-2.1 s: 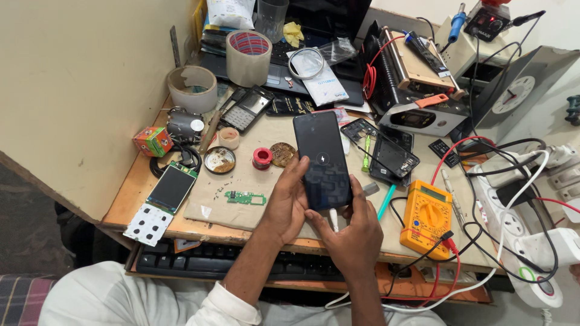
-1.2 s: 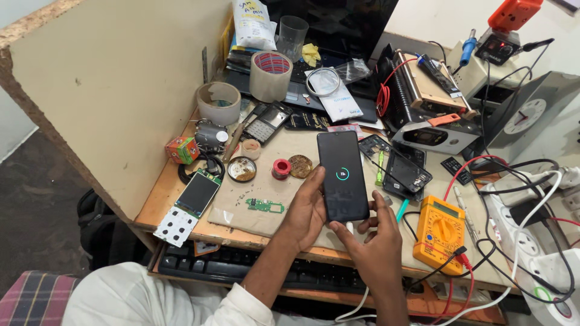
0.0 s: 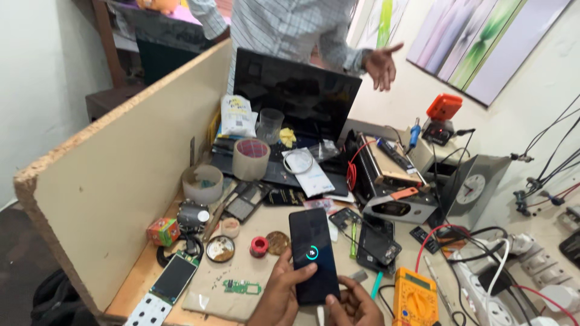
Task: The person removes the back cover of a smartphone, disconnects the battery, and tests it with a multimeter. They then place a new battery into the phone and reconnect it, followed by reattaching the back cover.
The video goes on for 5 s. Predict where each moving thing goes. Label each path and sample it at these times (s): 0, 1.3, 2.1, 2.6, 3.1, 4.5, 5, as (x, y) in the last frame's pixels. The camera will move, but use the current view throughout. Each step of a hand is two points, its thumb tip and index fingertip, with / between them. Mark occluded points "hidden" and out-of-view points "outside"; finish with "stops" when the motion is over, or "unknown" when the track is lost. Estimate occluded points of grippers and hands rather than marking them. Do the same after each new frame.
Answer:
black smartphone with open back: (313, 256) (306, 246) (321, 250) (316, 252) (316, 251) (327, 271) (332, 282)
white charging cable: (494, 281) (491, 293) outside outside outside outside outside
left hand: (313, 267)/(310, 240) (313, 269)/(306, 234) (333, 293)/(325, 255) (332, 293)/(323, 252) (330, 291)/(320, 246) (318, 310)/(333, 261) (319, 311)/(338, 271)
right hand: (331, 298)/(336, 280) (323, 292)/(335, 262) (347, 297)/(354, 268) (342, 302)/(348, 270) (360, 290)/(351, 277) (355, 254)/(354, 258) (357, 265)/(357, 267)

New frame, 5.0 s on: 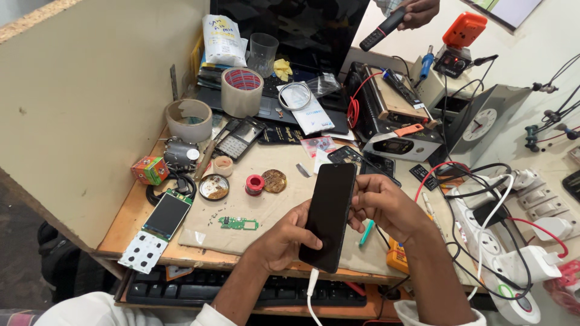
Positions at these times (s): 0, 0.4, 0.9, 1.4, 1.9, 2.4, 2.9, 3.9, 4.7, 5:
left hand: (316, 244)/(335, 208) (315, 245)/(338, 210) (319, 249)/(337, 210) (317, 248)/(338, 210) (316, 251)/(346, 214) (315, 249)/(345, 213) (315, 249)/(344, 213) (319, 249)/(346, 212) stops
right hand: (355, 201)/(354, 203) (355, 208)/(350, 206) (356, 212)/(347, 210) (361, 212)/(346, 208) (360, 215)/(348, 211) (357, 211)/(347, 210) (356, 209)/(341, 208) (357, 209)/(347, 208) (357, 207)/(344, 202) (359, 208)/(342, 203)

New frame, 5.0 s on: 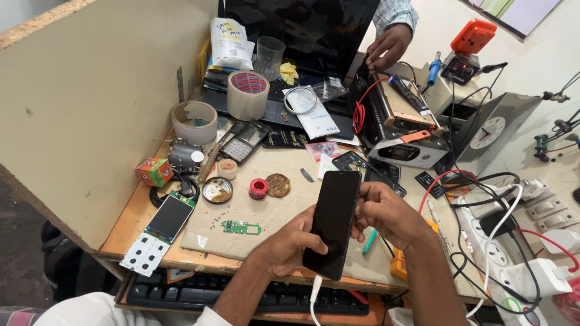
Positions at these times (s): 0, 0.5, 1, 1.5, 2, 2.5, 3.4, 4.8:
black smartphone with open back: (333, 225) (328, 213) (302, 214) (292, 222) (294, 224) (295, 224) (292, 223) (304, 224)
white charging cable: (486, 288) (485, 290) (483, 293) (483, 292) (484, 294) (485, 296) (482, 303) (480, 310)
left hand: (320, 251)/(350, 214) (320, 242)/(339, 201) (288, 190)/(319, 180) (257, 204)/(313, 177) (254, 206)/(315, 180) (256, 205)/(315, 181) (253, 206)/(311, 182) (269, 200)/(327, 183)
right hand: (364, 213)/(346, 208) (356, 208)/(350, 210) (313, 255)/(320, 236) (312, 278)/(321, 267) (312, 277)/(320, 265) (315, 278)/(322, 268) (316, 279)/(323, 273) (351, 277)/(349, 276)

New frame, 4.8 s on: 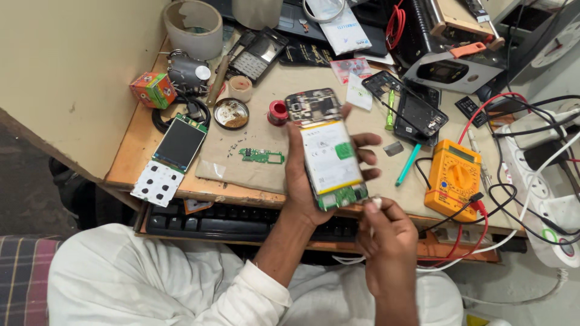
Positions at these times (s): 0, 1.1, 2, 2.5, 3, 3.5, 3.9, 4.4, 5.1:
black smartphone with open back: (327, 149) (345, 165) (365, 144) (344, 124) (337, 122) stops
white charging cable: (509, 237) (529, 244) (523, 231) (517, 233) (528, 229) (524, 244) stops
small green circuit board: (262, 156) (262, 156) (262, 156) (267, 154) (276, 159) (314, 169) (313, 167) (319, 171) (286, 167)
left hand: (285, 124)/(351, 105) (327, 132)/(365, 130) (369, 131)/(356, 134) (253, 160)/(253, 153) (264, 166)/(265, 156) (293, 173)/(297, 166) (298, 172)/(300, 165) (309, 179)/(311, 173) (259, 172)/(257, 152)
right hand: (370, 206)/(368, 205) (368, 211)/(359, 212) (393, 183)/(386, 186) (366, 151)/(366, 148) (358, 246)/(352, 233) (479, 297)/(487, 283) (323, 97)/(328, 51) (265, 74)/(257, 44) outside

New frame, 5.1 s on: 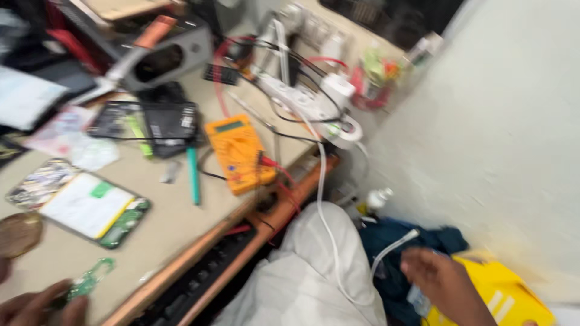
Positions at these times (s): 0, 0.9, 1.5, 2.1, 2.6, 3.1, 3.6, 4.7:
small green circuit board: (89, 279) (98, 274) (107, 270) (97, 267) (97, 270) (84, 265) (91, 174) (198, 110)
white spray bottle with yellow label: (373, 202) (317, 236) (249, 278) (323, 220) (377, 179) (365, 191) stops
left hand: (86, 294)/(61, 281) (130, 296)/(101, 260) (129, 294)/(113, 281) (119, 290)/(104, 282) (112, 292)/(91, 281) (84, 295)/(73, 285) (82, 195)/(72, 182) outside/(9, 252)

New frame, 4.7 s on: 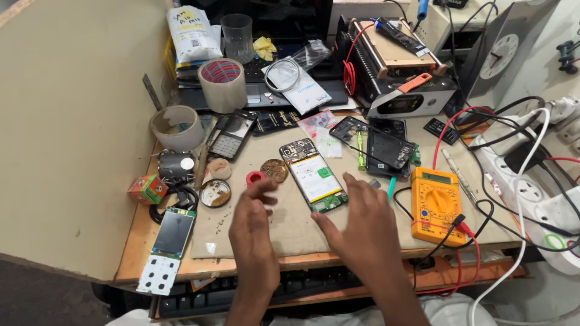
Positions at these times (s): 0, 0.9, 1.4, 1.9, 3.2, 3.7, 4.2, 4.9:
black smartphone with open back: (314, 176) (328, 199) (326, 231) (326, 192) (259, 232) (278, 207) (275, 210) (291, 215)
white charging cable: (518, 261) (518, 261) (518, 261) (518, 261) (470, 313) (483, 293) (499, 268) (460, 307)
left hand: (259, 201)/(277, 185) (326, 197)/(323, 184) (295, 227)/(327, 190) (311, 203)/(315, 182) (249, 193)/(272, 193) (261, 192)/(302, 187) (260, 188)/(307, 185) (269, 193)/(315, 182)
right hand: (313, 218)/(345, 174) (336, 231)/(362, 192) (364, 249)/(340, 236) (381, 251)/(365, 242) outside unknown

